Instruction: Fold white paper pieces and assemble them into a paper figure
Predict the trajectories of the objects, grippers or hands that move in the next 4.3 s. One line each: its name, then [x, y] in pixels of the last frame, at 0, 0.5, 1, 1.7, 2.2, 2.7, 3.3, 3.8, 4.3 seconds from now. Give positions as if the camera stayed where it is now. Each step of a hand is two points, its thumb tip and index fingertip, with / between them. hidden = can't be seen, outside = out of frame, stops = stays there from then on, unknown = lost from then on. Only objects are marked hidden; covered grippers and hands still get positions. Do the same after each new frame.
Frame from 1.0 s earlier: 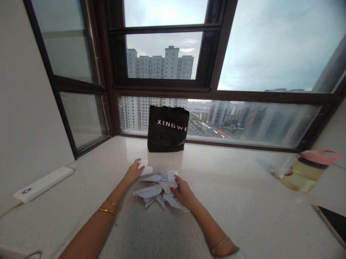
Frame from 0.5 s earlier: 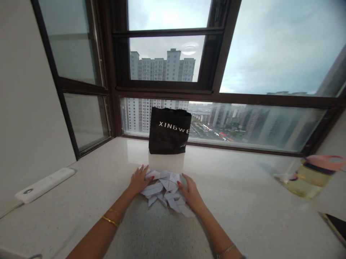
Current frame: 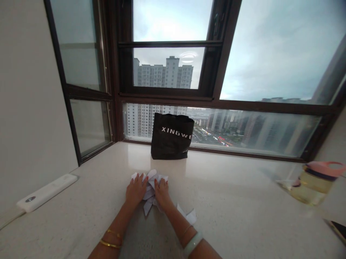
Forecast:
pile of folded white paper pieces: [151, 190] [149, 192] [146, 192] [143, 190] stops
left hand: [146, 183]/[147, 178] [144, 177]/[140, 170] unknown

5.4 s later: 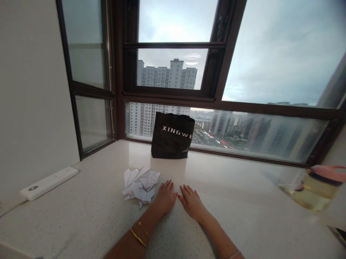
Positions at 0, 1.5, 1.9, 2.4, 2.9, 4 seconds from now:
pile of folded white paper pieces: [140, 186] [140, 186] [143, 186] [169, 195] [168, 201] [168, 201]
white folded paper heart: hidden hidden hidden hidden [175, 177] [183, 185]
left hand: [176, 193]/[174, 185] [178, 188]/[179, 181] [143, 177]/[139, 172] [165, 184]/[163, 182] [168, 177]/[168, 187] [152, 182]/[152, 184]

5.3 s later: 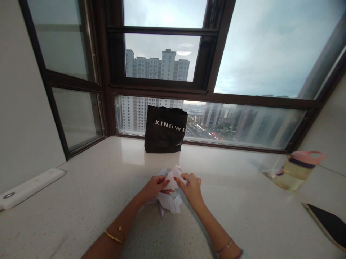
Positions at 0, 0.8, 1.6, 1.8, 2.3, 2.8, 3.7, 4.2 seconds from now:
white folded paper heart: [172, 180] [170, 178] [152, 167] [152, 168] [151, 169] [154, 165] [164, 174] [168, 175]
white folded paper heart: hidden hidden hidden [169, 185] [161, 180] [178, 164] [165, 174] [169, 175]
left hand: [171, 181]/[174, 182] [166, 175]/[168, 183] [147, 167]/[149, 176] [148, 168]/[150, 176] [148, 169]/[150, 177] [151, 164]/[152, 173] [161, 170]/[165, 186] [165, 173]/[168, 178]
right hand: [175, 177]/[177, 181] [175, 177]/[174, 177] [177, 190]/[169, 185] [181, 195]/[168, 189] [166, 172]/[165, 176] [185, 169]/[185, 163] [173, 176]/[167, 171] [175, 172]/[177, 170]

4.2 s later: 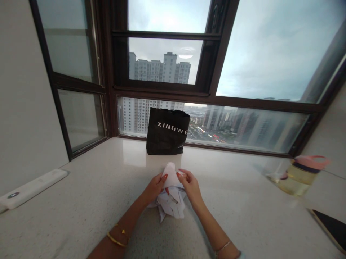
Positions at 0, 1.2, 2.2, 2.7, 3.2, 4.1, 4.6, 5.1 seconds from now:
white folded paper heart: [171, 177] [169, 175] [205, 174] stops
white folded paper heart: [172, 177] [170, 176] [205, 174] hidden hidden hidden hidden hidden
long folded white paper piece: hidden hidden hidden [179, 175] [175, 185] [153, 167] [153, 168] [158, 173]
long folded white paper piece: hidden hidden hidden hidden hidden [162, 185] [167, 185] [179, 167]
left hand: [168, 175]/[171, 181] [166, 173]/[166, 182] [156, 169]/[160, 177] [157, 169]/[161, 175] [169, 175]/[167, 181] [147, 165]/[148, 168] [148, 166]/[149, 169] [157, 171]/[157, 173]
right hand: [178, 174]/[180, 173] [173, 176]/[172, 178] [209, 172]/[215, 170] [185, 184]/[180, 187] [181, 183]/[178, 185] [172, 185]/[167, 185] [175, 188]/[175, 186] [189, 174]/[189, 175]

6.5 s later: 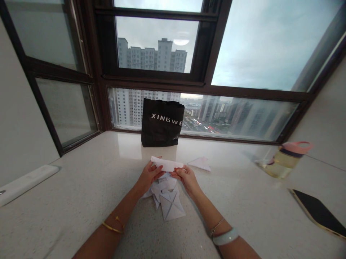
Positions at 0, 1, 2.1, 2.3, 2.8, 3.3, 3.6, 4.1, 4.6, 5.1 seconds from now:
long folded white paper piece: [165, 165] [165, 169] [158, 167] [159, 165] [160, 165] [160, 164] [159, 165] [166, 167] [160, 172] [159, 169]
long folded white paper piece: [167, 164] [166, 168] [159, 164] [162, 162] [161, 163] [161, 164] [160, 164] [166, 166] [160, 172] [160, 169]
left hand: [163, 168]/[161, 158] [161, 165]/[161, 168] [157, 162]/[157, 166] [158, 162]/[160, 165] [157, 162]/[160, 164] [151, 159]/[161, 163] [158, 162]/[158, 165] [161, 163]/[161, 165] [155, 160]/[158, 165] [151, 160]/[151, 161]
right hand: [175, 169]/[178, 170] [174, 167]/[174, 169] [175, 169]/[168, 164] [174, 171]/[167, 165] [171, 173]/[164, 166] [170, 174]/[162, 167] [171, 173]/[165, 165] [174, 166]/[174, 167] [168, 170]/[168, 168] [166, 175]/[167, 159]

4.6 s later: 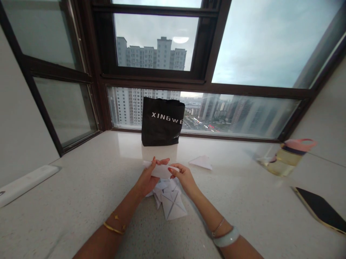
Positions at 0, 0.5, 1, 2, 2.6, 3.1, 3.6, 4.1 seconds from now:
long folded white paper piece: [161, 171] [160, 168] [161, 169] [201, 172] [202, 171] stops
long folded white paper piece: [162, 171] [161, 168] [162, 169] [201, 171] [202, 171] stops
square folded white paper piece: hidden hidden hidden [172, 176] [172, 176] [172, 176] [172, 170] [162, 171]
left hand: [156, 159]/[159, 164] [152, 159]/[152, 160] [153, 159]/[154, 161] [152, 161]/[155, 155] [153, 161]/[155, 155] [152, 161]/[154, 155] [154, 163]/[155, 158] [162, 168]/[160, 162]
right hand: [169, 169]/[169, 167] [168, 174]/[168, 158] [169, 173]/[168, 164] [210, 173]/[215, 177] [210, 173]/[216, 168] [183, 171]/[185, 168] [177, 172]/[181, 172] [172, 173]/[171, 172]

